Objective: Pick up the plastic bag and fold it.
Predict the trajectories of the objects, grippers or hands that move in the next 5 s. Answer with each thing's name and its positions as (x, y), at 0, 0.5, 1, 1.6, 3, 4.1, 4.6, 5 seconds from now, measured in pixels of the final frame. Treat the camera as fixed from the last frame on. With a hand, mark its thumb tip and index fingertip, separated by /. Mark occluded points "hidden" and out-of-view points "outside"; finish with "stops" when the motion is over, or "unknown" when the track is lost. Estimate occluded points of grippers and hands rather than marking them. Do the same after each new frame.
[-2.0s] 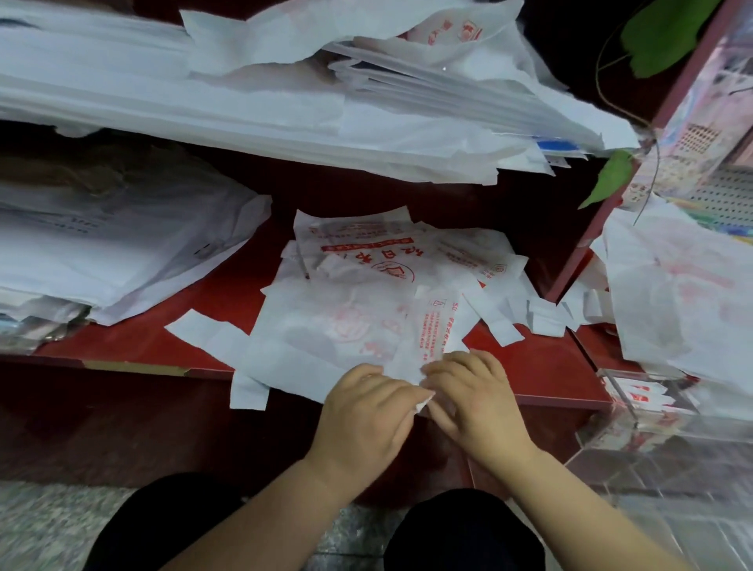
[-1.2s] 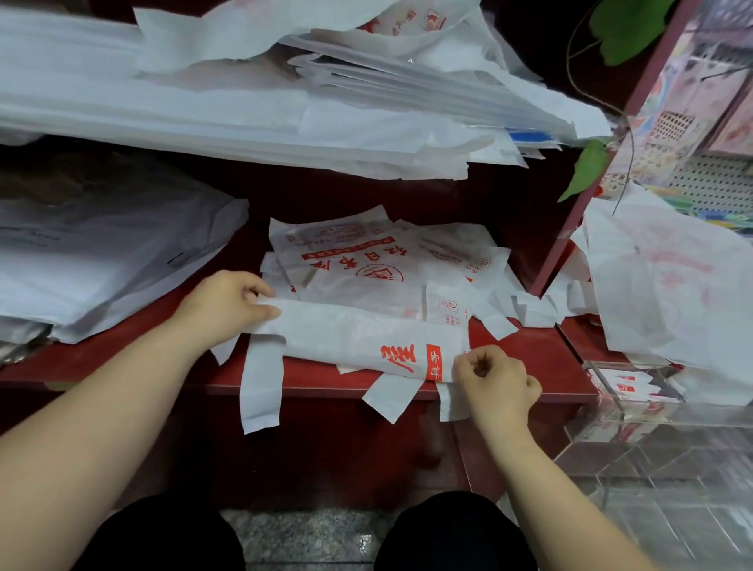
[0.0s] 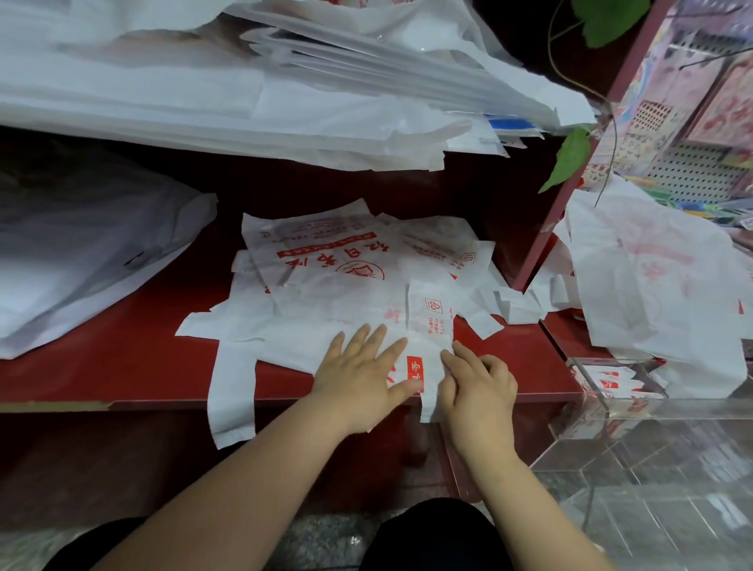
left hand: (416, 371)/(405, 326) (330, 321)/(331, 286) (433, 369)/(436, 333) (440, 372)/(453, 349) (419, 395)/(393, 394) (303, 321)/(293, 280) (340, 322)/(326, 289) (327, 322)/(324, 275)
right hand: (445, 374)/(436, 367) (450, 372)/(445, 370) (443, 335)/(437, 333) (453, 342)/(450, 341) (433, 378)/(428, 374) (425, 375)/(419, 374) (425, 380)/(417, 379) (422, 360)/(422, 314)

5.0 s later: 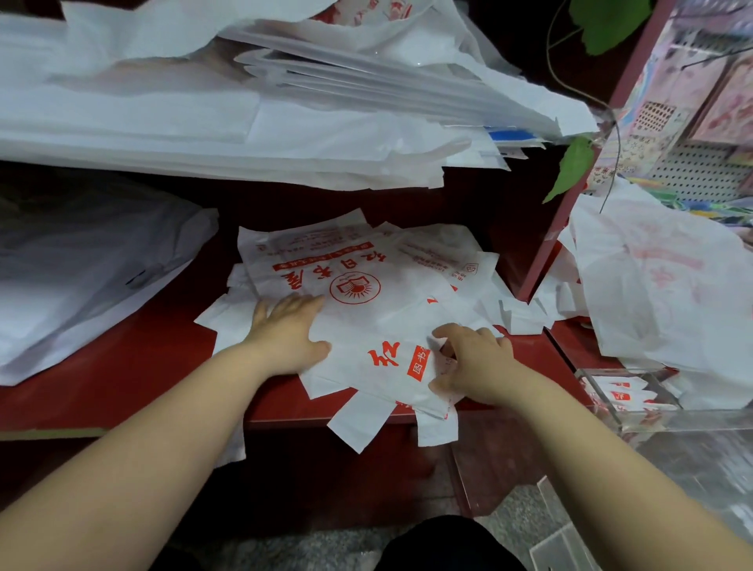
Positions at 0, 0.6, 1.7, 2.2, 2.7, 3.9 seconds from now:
white plastic bag with red print: (347, 347) (356, 347) (372, 383) (387, 384) (384, 345) (386, 334)
left hand: (329, 338)/(326, 290) (333, 338)/(316, 325) (340, 443)/(368, 395) (390, 423)/(397, 411) (369, 312)/(365, 319) (384, 362)/(383, 326)
right hand: (427, 376)/(426, 327) (442, 335)/(453, 334) (412, 361)/(391, 338) (395, 424)/(389, 411) (406, 355)/(405, 377) (407, 355)/(411, 337)

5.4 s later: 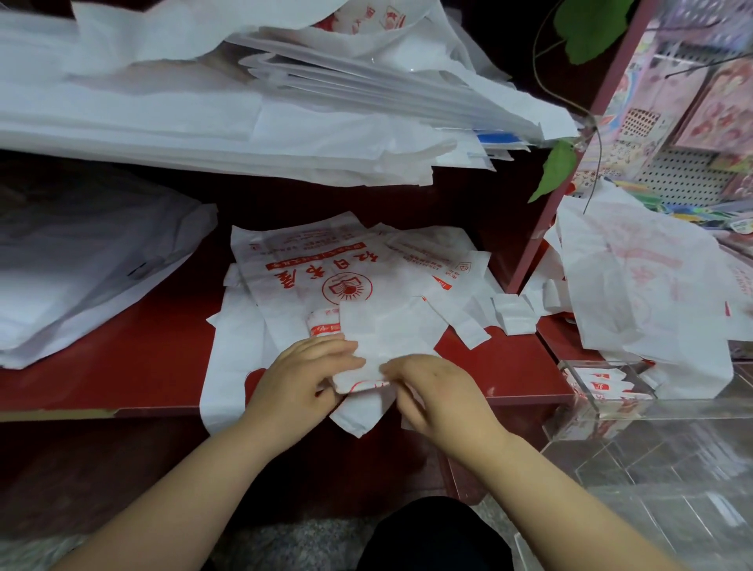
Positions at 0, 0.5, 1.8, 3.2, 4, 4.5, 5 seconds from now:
white plastic bag with red print: (362, 347) (344, 357) (339, 358) (343, 364) (332, 353) (347, 329) (477, 343)
left hand: (338, 390)/(360, 370) (342, 379)/(344, 380) (329, 368)/(300, 311) (356, 394)/(355, 323) (337, 349)/(330, 309) (339, 298)/(345, 296) (466, 360)/(473, 365)
right hand: (393, 383)/(383, 377) (373, 377)/(379, 384) (375, 344)/(382, 365) (360, 355)/(351, 329) (334, 363)/(341, 320) (367, 340)/(352, 321) (472, 366)/(473, 369)

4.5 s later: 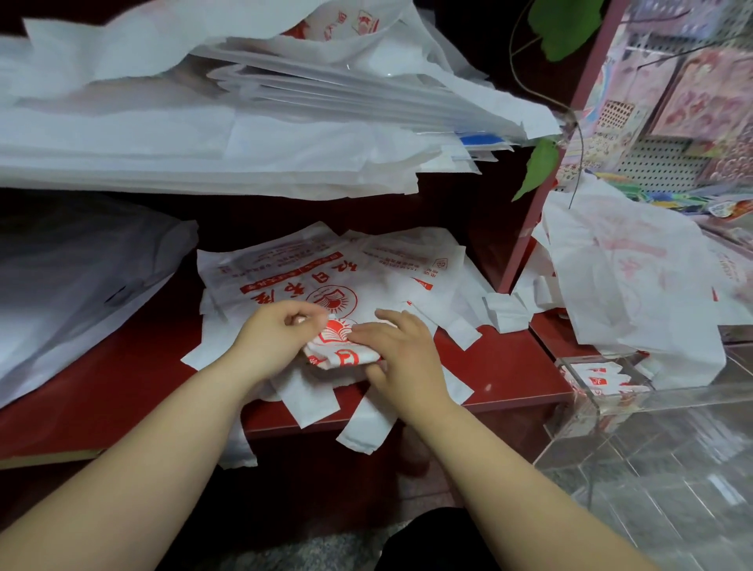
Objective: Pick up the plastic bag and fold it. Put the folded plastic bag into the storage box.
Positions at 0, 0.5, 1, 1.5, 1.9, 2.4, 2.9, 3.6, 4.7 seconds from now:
white plastic bag with red print: (339, 345) (471, 350) (613, 393) (662, 445) (644, 458) (612, 456) (594, 481) (589, 474) (589, 474)
left hand: (329, 312)/(334, 310) (463, 369)/(471, 374) (581, 390)/(589, 382) (648, 419)/(641, 402) (629, 460)/(629, 438) (609, 436)/(610, 372) (607, 438)/(610, 368) (411, 396)/(410, 390) (246, 367)/(220, 322)
right hand: (361, 355)/(343, 335) (470, 372)/(471, 377) (673, 403)/(663, 362) (685, 414)/(658, 369) (654, 452)/(629, 426) (636, 448)/(624, 443) (627, 462)/(605, 458) (531, 391)/(517, 379) (306, 306)/(303, 306)

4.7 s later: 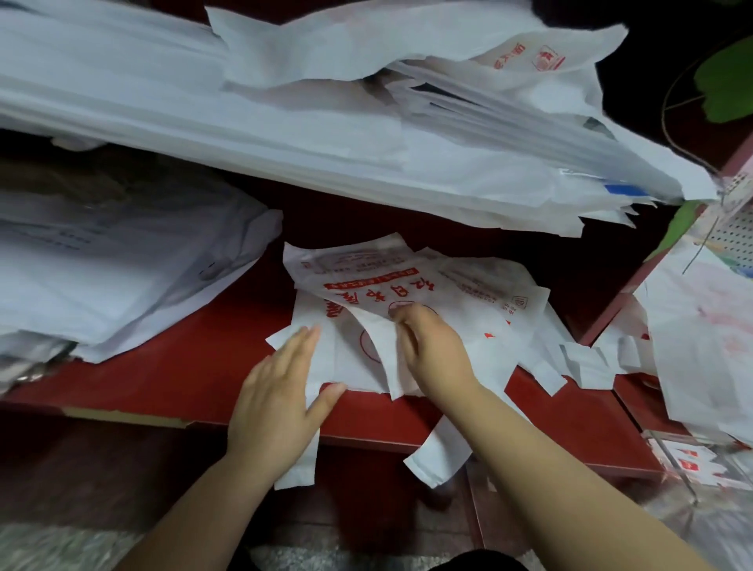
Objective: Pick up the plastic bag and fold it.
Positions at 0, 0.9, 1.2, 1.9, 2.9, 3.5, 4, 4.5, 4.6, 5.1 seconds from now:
white plastic bag with red print: (394, 308) (369, 337) (374, 334) (398, 351) (427, 356) (419, 351) (418, 351) (422, 352) (424, 353) (417, 350)
left hand: (352, 374)/(316, 320) (273, 445)/(278, 424) (336, 456)/(357, 405) (314, 417)/(318, 385) (335, 401)/(336, 431) (337, 371)/(322, 348) (455, 449)/(454, 372) (463, 464)/(443, 370) (472, 454)/(424, 362) (366, 396)/(406, 367)
right hand: (401, 322)/(392, 319) (473, 363)/(464, 362) (370, 462)/(367, 391) (484, 439)/(475, 431) (533, 435)/(552, 469) (537, 400)/(532, 394) (536, 399)/(544, 381) (497, 442)/(474, 372) (530, 454)/(491, 379) (522, 450)/(521, 436)

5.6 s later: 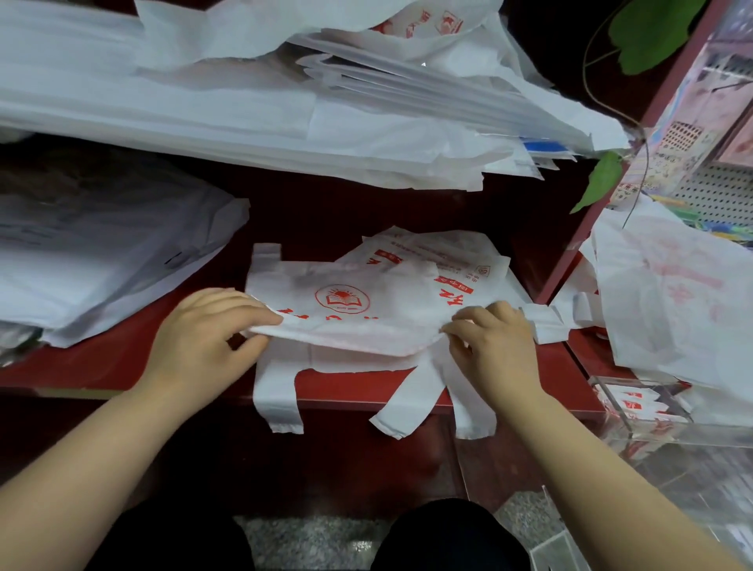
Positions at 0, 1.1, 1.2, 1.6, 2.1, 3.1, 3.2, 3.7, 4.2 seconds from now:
white plastic bag with red print: (347, 308) (358, 339) (359, 337) (351, 325) stops
left hand: (267, 326)/(274, 326) (289, 393)/(300, 402) (274, 363)/(283, 373) (239, 313)/(244, 301) (421, 356)/(414, 317) (331, 331)/(318, 303) (334, 336)/(319, 303) (334, 341)/(319, 301) (316, 333)/(315, 298)
right hand: (452, 329)/(446, 331) (436, 398)/(425, 414) (434, 387)/(456, 423) (446, 348)/(448, 367) (441, 343)/(438, 348) (445, 353)/(441, 328) (442, 356)/(441, 326) (367, 367)/(372, 341) (419, 384)/(419, 337)

